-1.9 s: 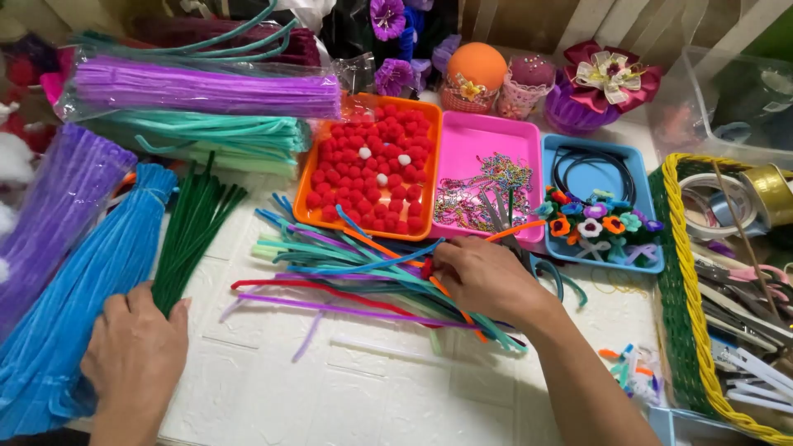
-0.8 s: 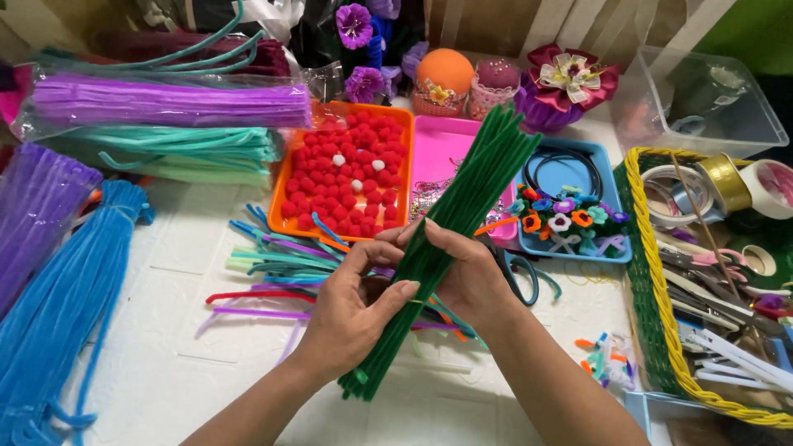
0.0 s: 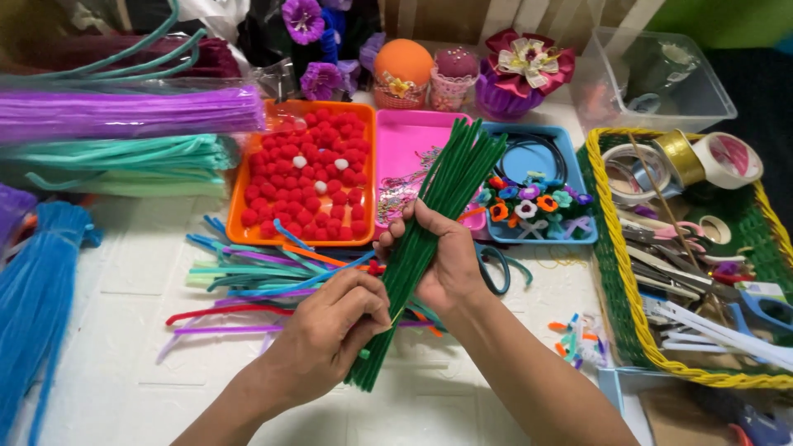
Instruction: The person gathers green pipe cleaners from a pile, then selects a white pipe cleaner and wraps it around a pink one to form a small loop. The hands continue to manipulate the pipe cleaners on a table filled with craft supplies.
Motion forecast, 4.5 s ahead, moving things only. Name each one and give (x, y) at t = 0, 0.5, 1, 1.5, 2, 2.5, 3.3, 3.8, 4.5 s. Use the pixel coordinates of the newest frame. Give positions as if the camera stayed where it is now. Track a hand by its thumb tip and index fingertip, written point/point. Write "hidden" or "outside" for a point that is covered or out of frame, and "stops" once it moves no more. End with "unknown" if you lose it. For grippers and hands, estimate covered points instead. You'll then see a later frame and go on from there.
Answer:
large bundle of dark green pipe cleaners: (419, 245) (460, 220) (534, 186) (430, 218) (389, 254) (285, 240) (394, 285) (286, 244) (265, 237)
yellow rubber band: (394, 318) (390, 315) (376, 316) (483, 305) (405, 287) (351, 274) (433, 286) hidden hidden
left hand: (382, 313)/(377, 324) (362, 321)/(363, 330) (357, 302)/(358, 310) (434, 294)/(473, 289) (317, 294)/(332, 255) (337, 297)/(345, 264) (405, 344)/(414, 317) (328, 300)/(335, 269) (313, 289)/(315, 252)
right hand: (413, 202)/(409, 214) (465, 173)/(462, 187) (559, 147)/(549, 158) (403, 201)/(403, 218) (377, 224)/(360, 259) (338, 288)/(313, 253) (424, 297)/(419, 306) (592, 277)/(585, 283) (568, 270)/(567, 266)

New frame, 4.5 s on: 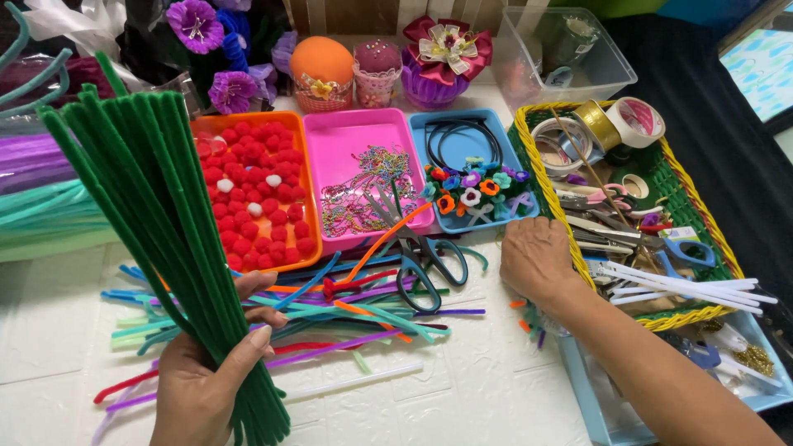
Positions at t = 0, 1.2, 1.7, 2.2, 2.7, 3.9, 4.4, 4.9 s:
large bundle of dark green pipe cleaners: (198, 282) (166, 278) (163, 280) (177, 290) (176, 296) (277, 245) (267, 232) (162, 244)
few dark green pipe cleaners: hidden hidden hidden hidden hidden (324, 207) (326, 214) (367, 202)
left hand: (266, 328)/(261, 286) (245, 318)/(236, 274) (245, 318)/(235, 276) (257, 321)/(250, 279) (263, 320)/(260, 281) (324, 241)/(327, 240) (320, 234)/(317, 231) (240, 234)/(247, 241)
right hand: (520, 247)/(519, 243) (482, 135)/(484, 142) (473, 133)/(477, 127) (406, 154)/(393, 159) (378, 162)/(348, 179) (310, 221)/(303, 213) (319, 224)/(311, 219) (369, 172)/(365, 172)

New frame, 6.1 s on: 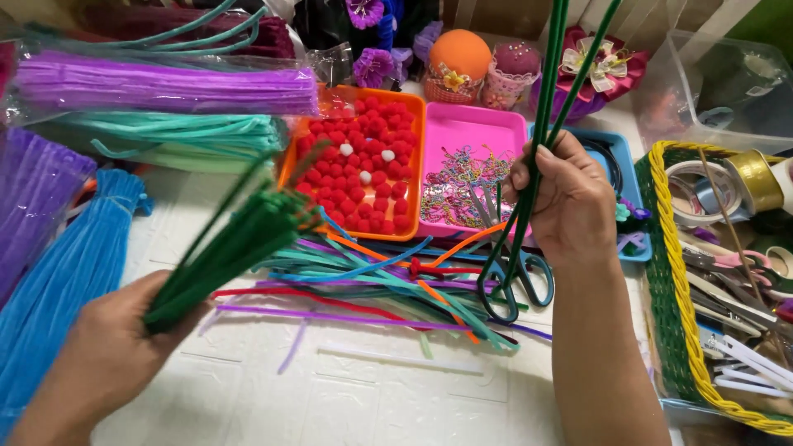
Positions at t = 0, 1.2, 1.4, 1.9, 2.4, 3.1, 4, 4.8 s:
large bundle of dark green pipe cleaners: (217, 263) (101, 319) (102, 357) stops
few dark green pipe cleaners: (535, 161) (428, 266) (420, 277) (411, 290) (408, 289) (402, 290) stops
bundle of blue pipe cleaners: (62, 285) (62, 285) (64, 283) (70, 294) (76, 325) (45, 338) stops
bag of violet pipe cleaners: (27, 204) (27, 204) (27, 204) (27, 204) outside outside outside outside
left hand: (204, 313)/(203, 291) (144, 305)/(108, 304) (89, 291)/(63, 285) (125, 300)/(54, 266) (73, 275)/(65, 271) (74, 257)/(51, 258) (69, 268)/(18, 252) (79, 268)/(6, 215)
right hand: (539, 154)/(534, 151) (422, 277)/(432, 275) (417, 290)/(431, 283) (408, 299)/(419, 286) stops

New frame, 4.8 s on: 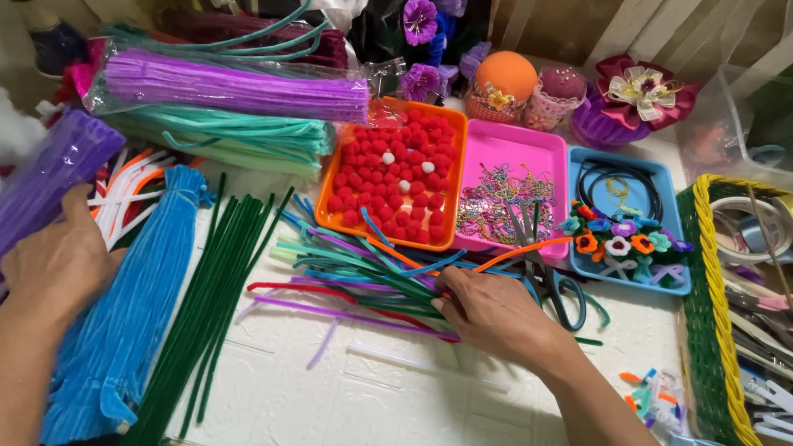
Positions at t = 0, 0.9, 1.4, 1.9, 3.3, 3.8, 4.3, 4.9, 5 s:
bag of violet pipe cleaners: (37, 192) (46, 185) (58, 190) stops
bunch of mixed red, white, orange and green pipe cleaners: (118, 217) (118, 217) (114, 226) (104, 230) hidden hidden (326, 313) (400, 334) (396, 331)
long pale pink pipe cleaner: hidden hidden hidden hidden hidden hidden (134, 221) (162, 247) (169, 247)
bent dark green pipe cleaner: hidden hidden hidden hidden hidden hidden (163, 263) (210, 266) (215, 267)
left hand: (133, 246)/(76, 192) (137, 251)/(100, 200) (137, 249)/(93, 229) (137, 244)/(98, 236) unknown
right hand: (440, 300)/(451, 298) (439, 302)/(450, 297) (439, 302)/(450, 298) (438, 302)/(448, 298) (441, 302)/(452, 299) (447, 301)/(449, 299) (457, 292)/(448, 282) (539, 252)/(522, 245) (536, 255)/(523, 249)

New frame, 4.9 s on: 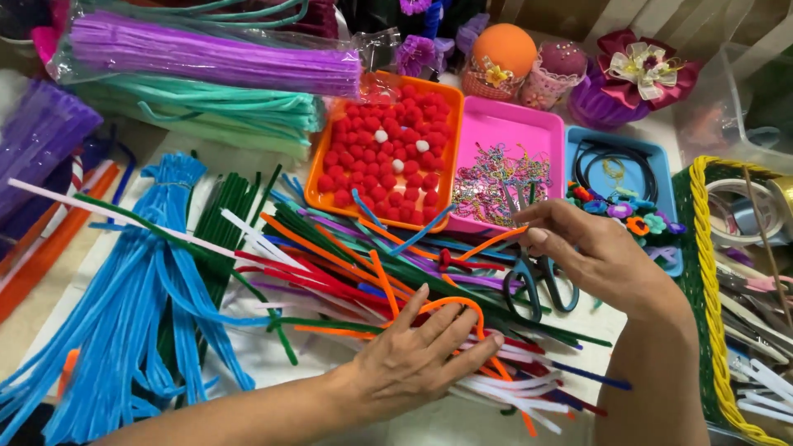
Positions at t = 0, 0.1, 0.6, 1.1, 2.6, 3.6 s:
bundle of blue pipe cleaners: (130, 291) (130, 291) (130, 291) (130, 291) (86, 270) (93, 293)
bunch of mixed red, white, orange and green pipe cleaners: (390, 316) (386, 313) (382, 329) (384, 324) (397, 303) (398, 298)
small bunch of orange and pale pink pipe cleaners: (50, 242) (50, 242) (50, 242) (50, 242) (50, 242) (35, 234)
bent dark green pipe cleaner: (186, 245) (192, 246) (190, 248) (180, 240) (216, 287) (216, 287)
left hand: (459, 352)/(492, 339) (448, 366)/(477, 354) (388, 424)/(405, 427) (228, 291)/(213, 249) (161, 294)/(160, 235) (46, 239)/(24, 231)
right hand: (533, 233)/(515, 226) (530, 236)/(516, 230) (506, 247)/(498, 223) (429, 399)/(388, 330) (446, 335)/(443, 286) (442, 343)/(440, 290)

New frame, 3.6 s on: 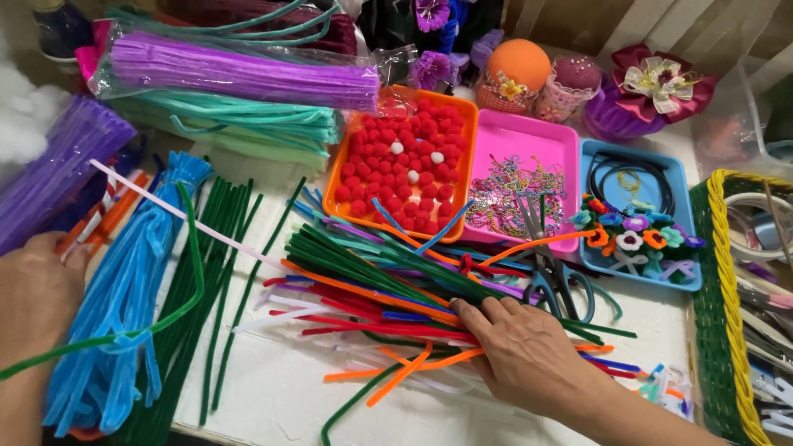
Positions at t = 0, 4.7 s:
left hand: (80, 245)/(61, 237) (211, 217)/(209, 213)

